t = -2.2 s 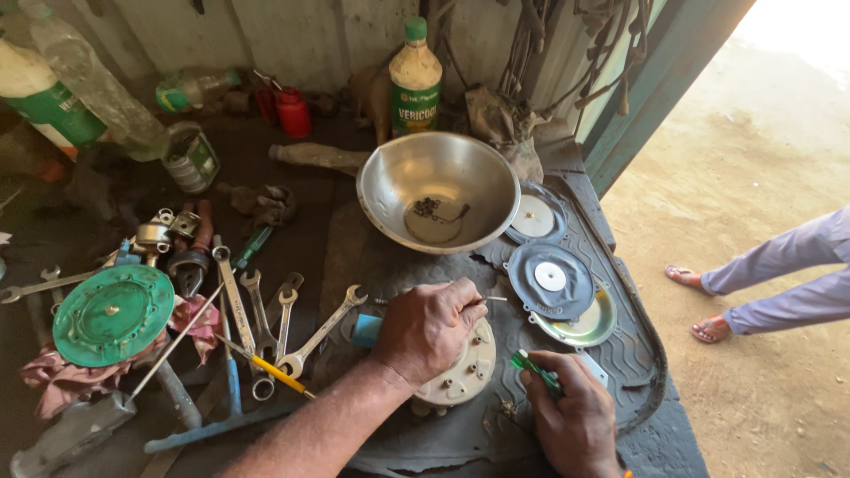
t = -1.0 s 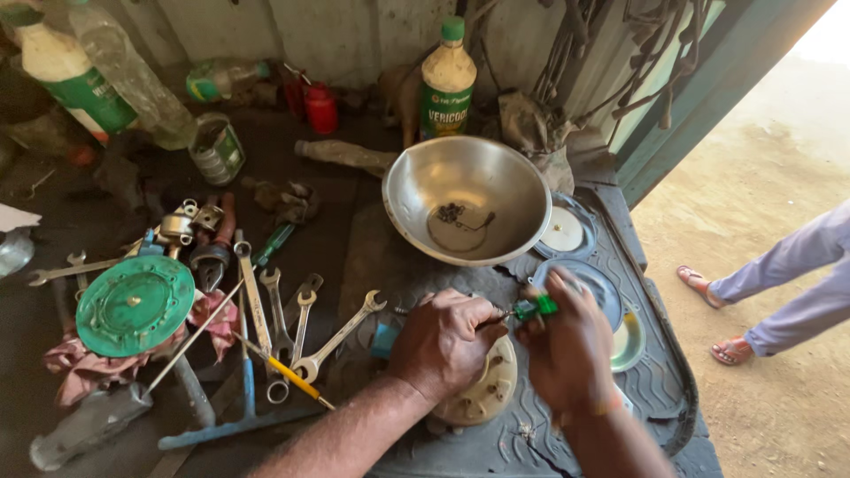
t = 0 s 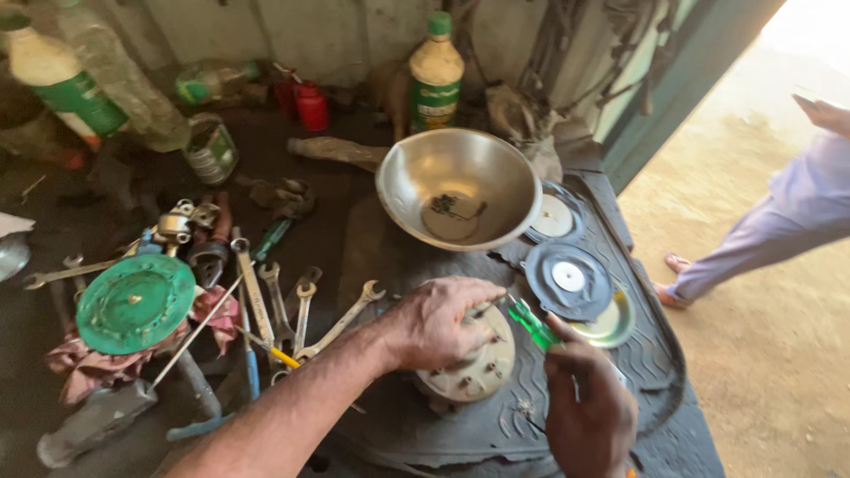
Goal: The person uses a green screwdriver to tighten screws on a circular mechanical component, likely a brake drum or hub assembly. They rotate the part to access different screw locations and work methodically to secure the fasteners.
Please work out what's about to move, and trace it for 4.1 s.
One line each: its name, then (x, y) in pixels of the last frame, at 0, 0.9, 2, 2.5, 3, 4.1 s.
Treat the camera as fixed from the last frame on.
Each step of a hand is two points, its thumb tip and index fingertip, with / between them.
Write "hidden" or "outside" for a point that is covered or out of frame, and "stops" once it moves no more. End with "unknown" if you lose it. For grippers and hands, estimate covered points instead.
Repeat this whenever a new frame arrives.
green-handled screwdriver: (537, 329) (553, 359) (563, 359) (558, 311) (528, 299) (553, 356)
small L-shaped hex key: (502, 297) (512, 305) (520, 317) (517, 315) (508, 325) (502, 333)
left hand: (483, 331)/(499, 288) (513, 318)/(511, 310) (518, 335)/(503, 332) (516, 337)/(502, 331) (515, 337)/(500, 332) (431, 415)/(439, 310)
right hand: (548, 358)/(551, 349) (579, 376)/(580, 368) (596, 361)/(604, 341) (593, 304)/(586, 290) (538, 258)/(526, 256) (554, 388)/(559, 379)

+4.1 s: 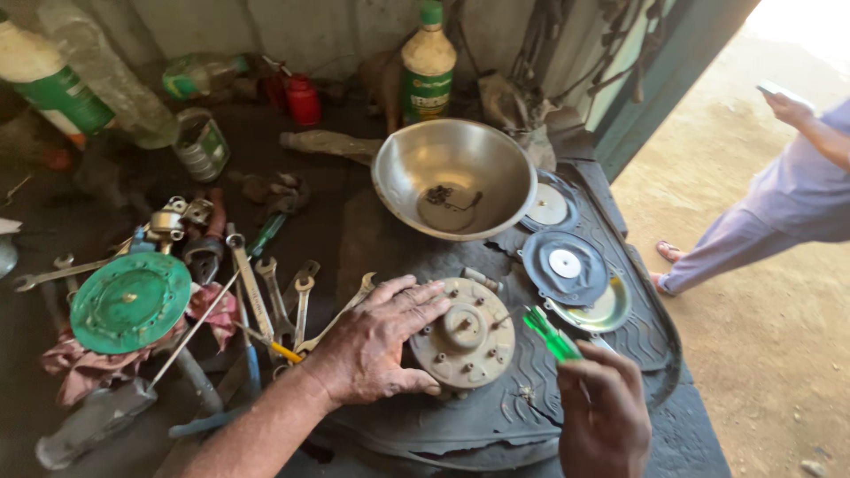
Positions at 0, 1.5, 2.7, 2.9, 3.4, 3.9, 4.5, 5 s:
green-handled screwdriver: (555, 340) (500, 237) (480, 378) (555, 330) hidden hidden hidden hidden
small L-shaped hex key: (505, 319) (507, 321) (507, 317) (507, 317) (503, 312) (513, 342) (502, 348) (500, 317)
left hand: (436, 400)/(442, 297) (445, 380)/(383, 278) (448, 381)/(390, 284) (448, 378)/(394, 283) stops
right hand: (557, 370)/(562, 362) (488, 249)/(483, 228) (459, 377)/(464, 353) (554, 367)/(545, 345) (518, 285)/(540, 305) (532, 326)/(548, 343) (512, 348)/(531, 359) (508, 319)/(523, 332)

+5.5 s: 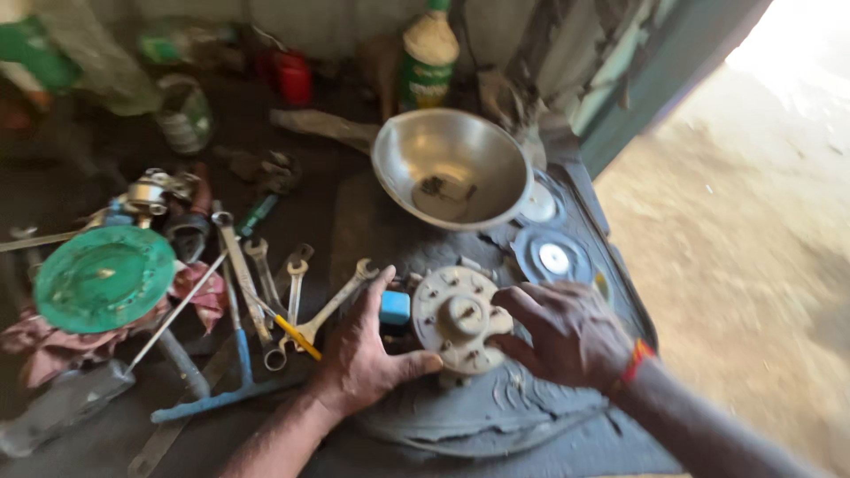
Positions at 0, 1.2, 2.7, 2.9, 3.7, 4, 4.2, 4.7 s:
green-handled screwdriver: hidden (520, 282) (549, 366) (537, 306) (564, 295) (478, 256) (534, 352) (575, 336)
small L-shaped hex key: hidden (497, 326) (506, 336) (495, 330) (517, 308) (522, 305) (526, 304) (536, 299)
round metal housing with blue connector: (461, 319) (460, 320) (464, 325) (461, 321) (481, 317) (485, 319) (485, 317) (489, 329)
left hand: (444, 363)/(388, 264) (470, 373)/(427, 288) (450, 392)/(430, 296) (451, 388)/(427, 294) (489, 381)/(448, 298) (485, 383)/(449, 298) (493, 374)/(455, 300) (547, 309)/(542, 304)
right hand: (492, 344)/(500, 307) (524, 255)/(515, 265) (556, 384)/(571, 356) (565, 288)/(546, 278) (595, 296)/(589, 274) (467, 272)/(475, 256) (500, 385)/(511, 363) (580, 358)/(582, 324)

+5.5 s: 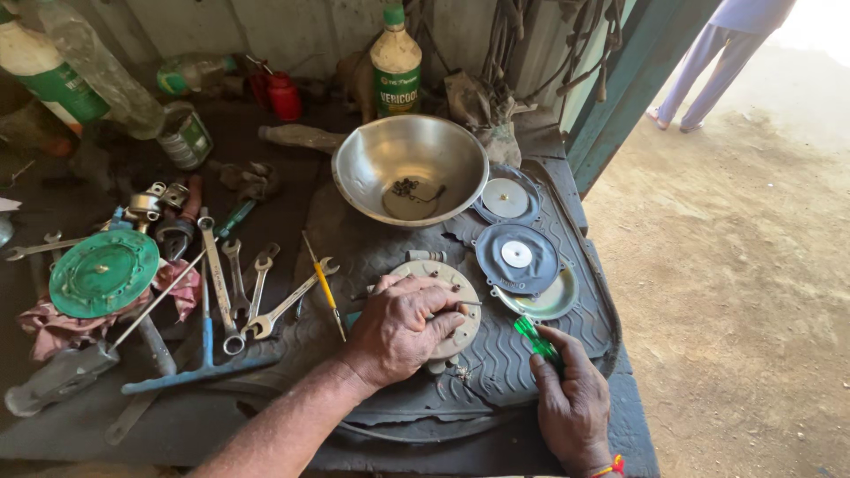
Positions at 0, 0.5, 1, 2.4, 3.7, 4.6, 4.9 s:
green-handled screwdriver: (538, 343) (542, 339) (525, 331) (494, 302) hidden hidden (492, 350)
small L-shaped hex key: (467, 303) (482, 317) (477, 311) (457, 322) hidden hidden (456, 322)
left hand: (463, 324)/(459, 309) (473, 335)/(468, 324) (463, 332)/(461, 319) (448, 338)/(447, 305) (402, 358)/(362, 286) stops
right hand: (537, 356)/(543, 329) (537, 354)/(547, 332) (547, 335)/(533, 321) (521, 285)/(510, 272) (400, 324)/(403, 297) (382, 329)/(386, 301) (488, 384)/(494, 354)

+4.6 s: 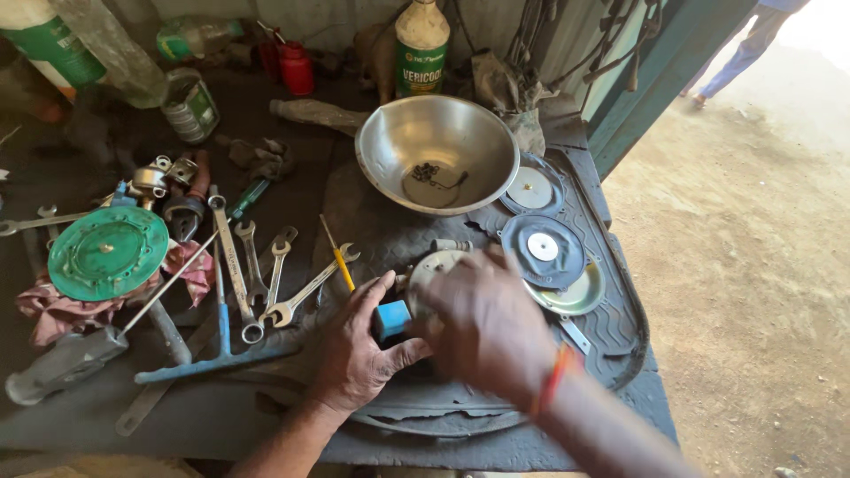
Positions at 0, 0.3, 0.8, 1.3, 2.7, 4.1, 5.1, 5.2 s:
green-handled screwdriver: hidden (533, 347) (494, 238) (534, 347) (532, 325) (533, 333) (517, 327) (515, 327)
small L-shaped hex key: hidden (494, 318) (490, 322) (492, 316) (468, 304) (469, 302) (476, 313) (474, 314)
left hand: (429, 351)/(386, 272) (431, 347)/(384, 273) (430, 349)/(383, 272) (430, 347)/(384, 273) (464, 318)/(457, 305) (477, 332)/(470, 316) (466, 332)/(457, 319) (465, 334)/(458, 318)
right hand: (417, 323)/(421, 293) (527, 382)/(537, 352) (477, 248)/(482, 217) (519, 369)/(529, 353) (530, 327)/(541, 301) (531, 327)/(544, 303) (550, 328)/(548, 317) (550, 327)/(546, 317)

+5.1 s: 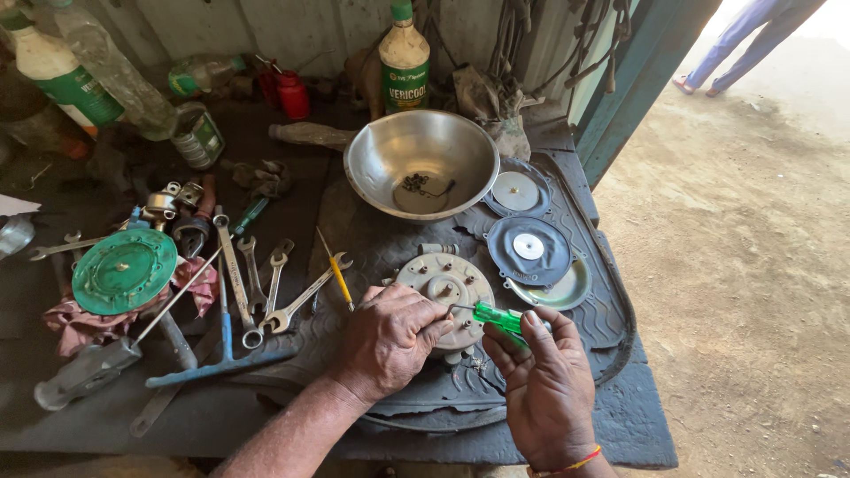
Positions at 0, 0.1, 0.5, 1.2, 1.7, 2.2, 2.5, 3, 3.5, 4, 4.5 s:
green-handled screwdriver: (505, 320) (502, 320) (472, 295) (429, 244) (437, 239) (383, 278) (451, 309) (545, 351) (576, 353) stops
small L-shaped hex key: (461, 307) (459, 308) hidden hidden hidden hidden hidden (492, 381) (500, 365) (507, 352) (418, 270)
left hand: (452, 325)/(444, 313) (452, 327)/(444, 313) (452, 331)/(445, 321) (444, 338)/(445, 313) (439, 356)/(426, 300) (436, 357)/(425, 308) (429, 351)/(425, 301) (434, 372)/(439, 333) (488, 409)/(486, 405) (501, 406)/(498, 401) (401, 260)/(401, 267)
right hand: (535, 319)/(534, 309) (535, 318)/(532, 309) (476, 262)/(481, 244) (423, 258)/(437, 232) (430, 260)/(441, 230) (384, 296)/(380, 263) (412, 407)/(398, 380) (548, 302)/(546, 303) (549, 348)/(555, 341) stops

